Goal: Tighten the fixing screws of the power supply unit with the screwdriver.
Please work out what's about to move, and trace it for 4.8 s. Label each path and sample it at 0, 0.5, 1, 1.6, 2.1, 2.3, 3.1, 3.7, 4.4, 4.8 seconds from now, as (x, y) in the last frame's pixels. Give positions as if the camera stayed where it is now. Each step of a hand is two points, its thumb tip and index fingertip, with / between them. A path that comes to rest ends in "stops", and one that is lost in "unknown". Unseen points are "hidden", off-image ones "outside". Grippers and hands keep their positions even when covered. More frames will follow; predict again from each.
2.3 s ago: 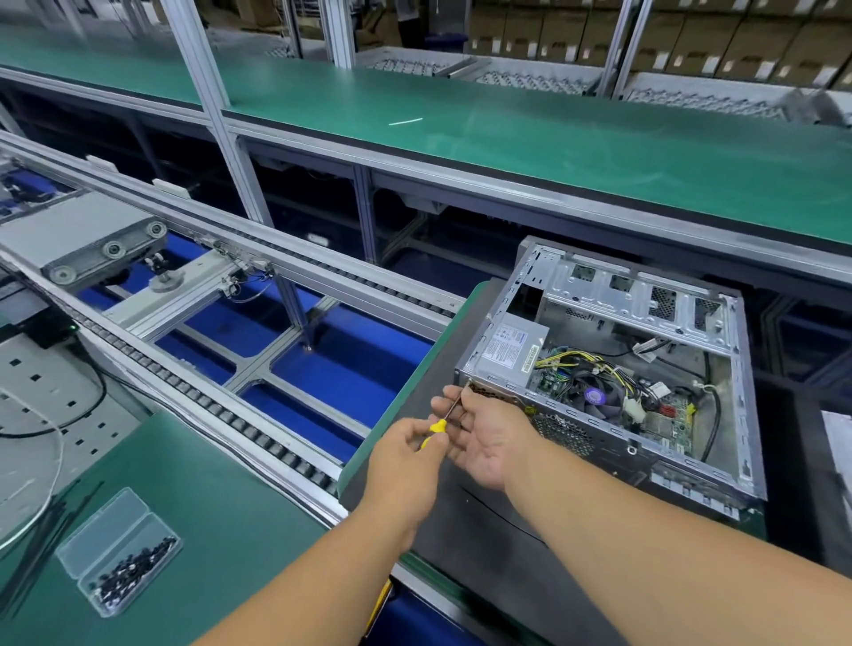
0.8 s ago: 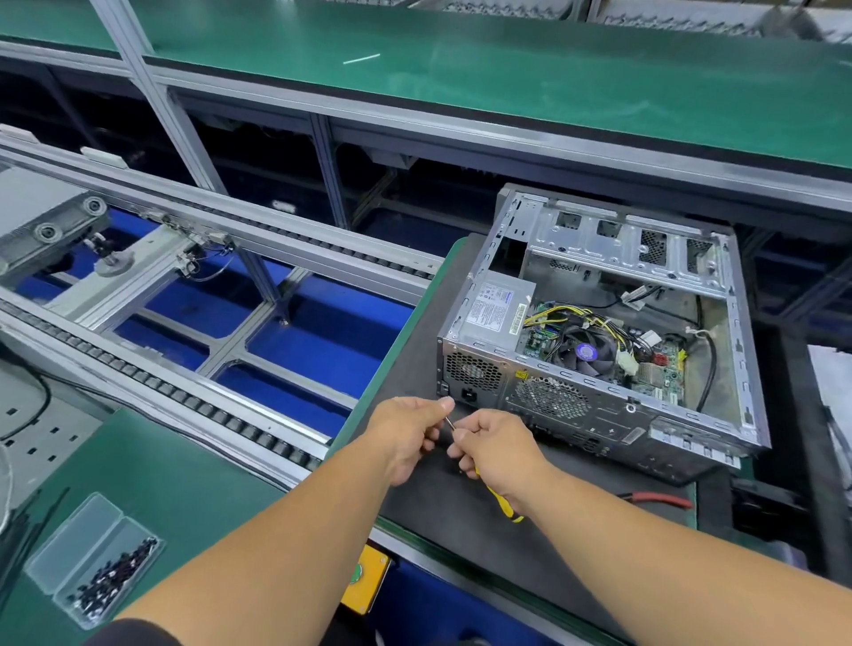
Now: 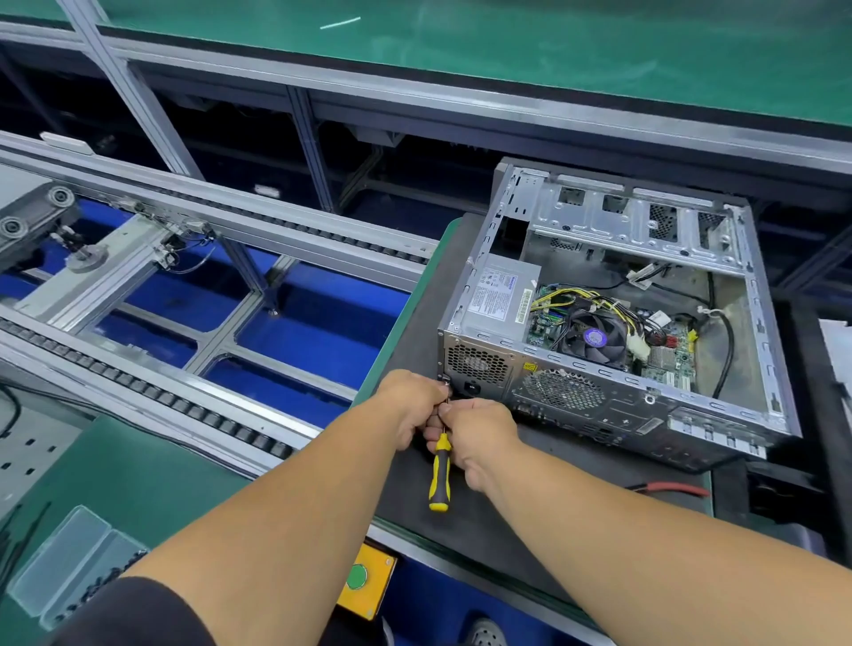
yellow and black screwdriver: (442, 459) (430, 454) (418, 443) (415, 444) (409, 442) (406, 441) (424, 446) (423, 446) (421, 445) (424, 434)
left hand: (441, 395)/(447, 402) (435, 392)/(440, 400) (401, 449)/(421, 492) (400, 449)/(413, 488) (400, 462)/(400, 487) (377, 451)/(406, 488) (438, 473)/(416, 480) (431, 471)/(411, 495) (419, 445)/(434, 463) (418, 442)/(433, 457)
right hand: (443, 416)/(435, 418) (440, 415)/(428, 410) (436, 410)/(424, 403) (430, 400)/(416, 402) (427, 397)/(415, 399) (424, 394)/(420, 397) (418, 399)/(419, 408) (433, 394)/(417, 404) (438, 391)/(420, 400) (441, 391)/(421, 400)

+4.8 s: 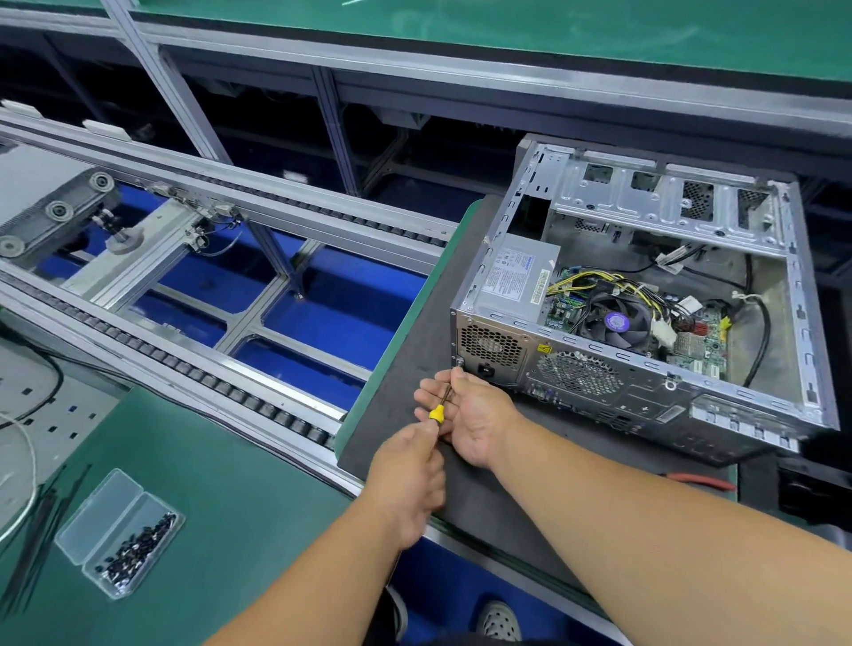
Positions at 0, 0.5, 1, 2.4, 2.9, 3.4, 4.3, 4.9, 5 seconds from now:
yellow and black screwdriver: (437, 414) (437, 414) (435, 411) (435, 416) (438, 410) (437, 414) (488, 433) (550, 463) (557, 464)
left hand: (430, 422)/(445, 437) (431, 414)/(441, 428) (427, 419)/(429, 429) (431, 410)/(446, 420) (437, 412)/(437, 411) (440, 408)/(457, 417) (490, 422)/(514, 423) (471, 375)/(483, 370) (469, 373)/(491, 367)
right hand: (456, 373)/(435, 381) (459, 372)/(437, 379) (458, 372)/(438, 379) (470, 278)/(495, 231) (471, 276)/(496, 229) (469, 280)/(494, 230) (485, 390)/(482, 412) (529, 410)/(530, 438) (534, 413)/(535, 441)

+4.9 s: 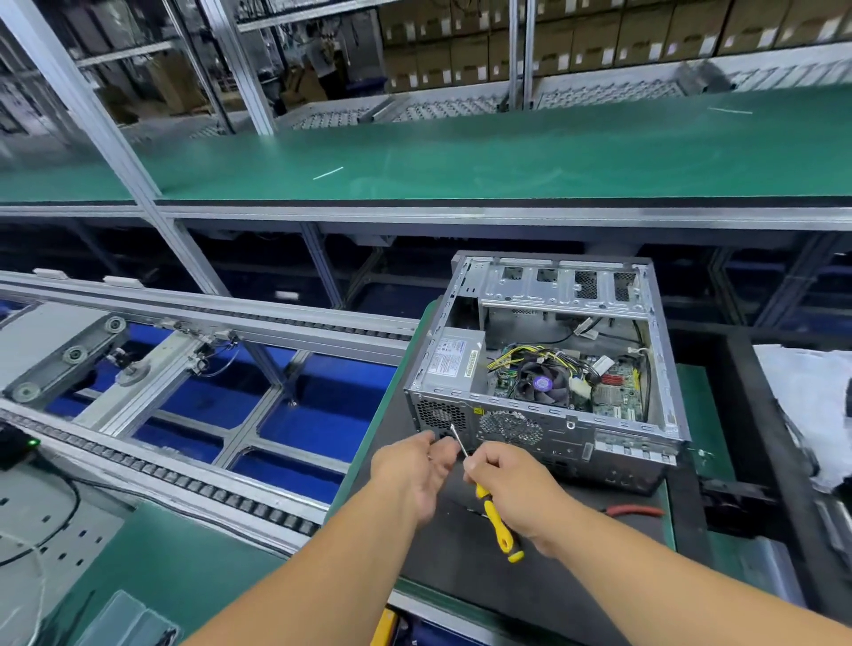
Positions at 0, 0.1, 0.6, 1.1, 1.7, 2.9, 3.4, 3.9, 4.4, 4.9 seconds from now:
yellow and black screwdriver: (489, 503) (494, 503) (498, 505) (501, 502) (478, 496) (441, 477) (445, 471) (436, 472) stops
left hand: (427, 443)/(435, 438) (425, 442)/(442, 435) (439, 429)/(448, 423) (465, 419)/(474, 422) (460, 418)/(474, 418) (422, 472)/(431, 493) (449, 499)/(446, 519) (429, 480)/(448, 494) (431, 475)/(447, 489) (443, 487)/(443, 487)
right hand: (467, 462)/(470, 484) (471, 463)/(475, 486) (475, 465)/(476, 488) (478, 460)/(478, 482) (466, 446)/(463, 468) (450, 447)/(431, 448) (447, 431)/(444, 442) (453, 433)/(436, 434) (454, 431)/(438, 430) (449, 427)/(441, 432)

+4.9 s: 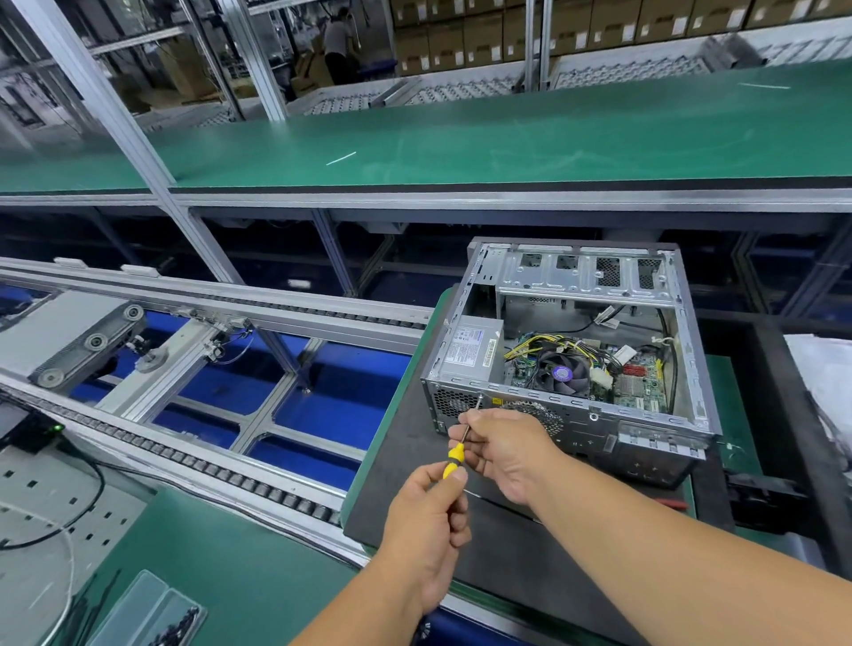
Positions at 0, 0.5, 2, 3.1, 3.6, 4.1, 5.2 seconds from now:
left hand: (462, 477)/(462, 477) (451, 476)/(474, 480) (457, 475)/(453, 478) (458, 462)/(460, 475) (461, 460)/(459, 459) (453, 457)/(476, 458) (463, 453)/(483, 454)
right hand: (467, 417)/(459, 421) (478, 417)/(468, 427) (480, 395)/(471, 356) (475, 395)/(472, 357) (473, 400)/(473, 359) (480, 394)/(473, 367) (480, 394)/(474, 364)

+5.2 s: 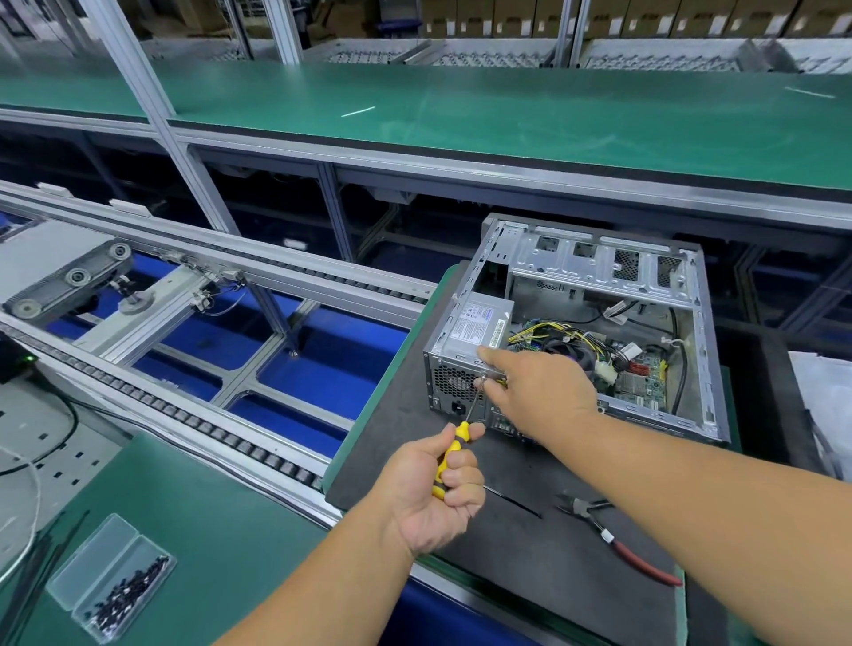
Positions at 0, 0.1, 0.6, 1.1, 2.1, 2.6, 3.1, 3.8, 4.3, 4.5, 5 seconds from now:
left hand: (462, 431)/(484, 435) (460, 433)/(483, 436) (462, 430)/(469, 441) (470, 433)/(462, 439) (461, 458)/(473, 465) (454, 445)/(478, 448) (454, 443)/(458, 437) (459, 438)/(461, 431) (462, 448)/(462, 443) (465, 447)/(463, 445) (453, 438)/(451, 442)
right hand: (485, 374)/(481, 343) (484, 374)/(479, 343) (478, 377)/(480, 345) (476, 379)/(480, 345) (468, 396)/(466, 410) (473, 395)/(462, 404) (474, 399)/(455, 398) (476, 394)/(457, 394) (491, 378)/(479, 398) (501, 334)/(484, 313) (470, 380)/(463, 348)

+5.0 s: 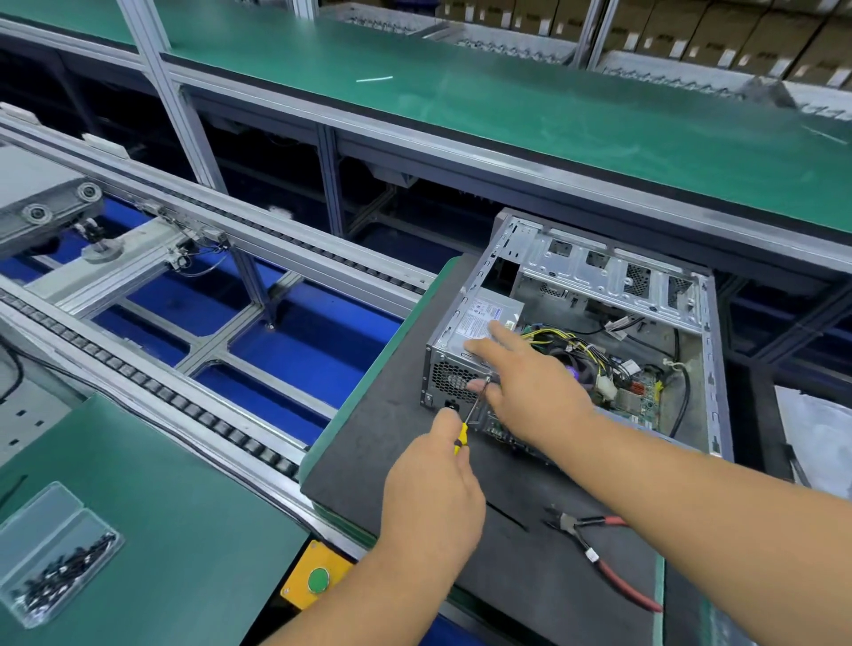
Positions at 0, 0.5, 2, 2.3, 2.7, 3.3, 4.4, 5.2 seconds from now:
left hand: (455, 444)/(454, 448) (454, 443)/(465, 441) (445, 432)/(467, 438) (461, 446)/(467, 423) (452, 425)/(452, 403) (459, 436)/(483, 433) (457, 431)/(462, 417) (461, 437)/(466, 430)
right hand: (473, 382)/(469, 347) (482, 378)/(471, 345) (486, 396)/(481, 395) (492, 393)/(490, 389) (490, 390)/(490, 374) (489, 388)/(504, 370) (479, 384)/(506, 370) (494, 387)/(504, 371)

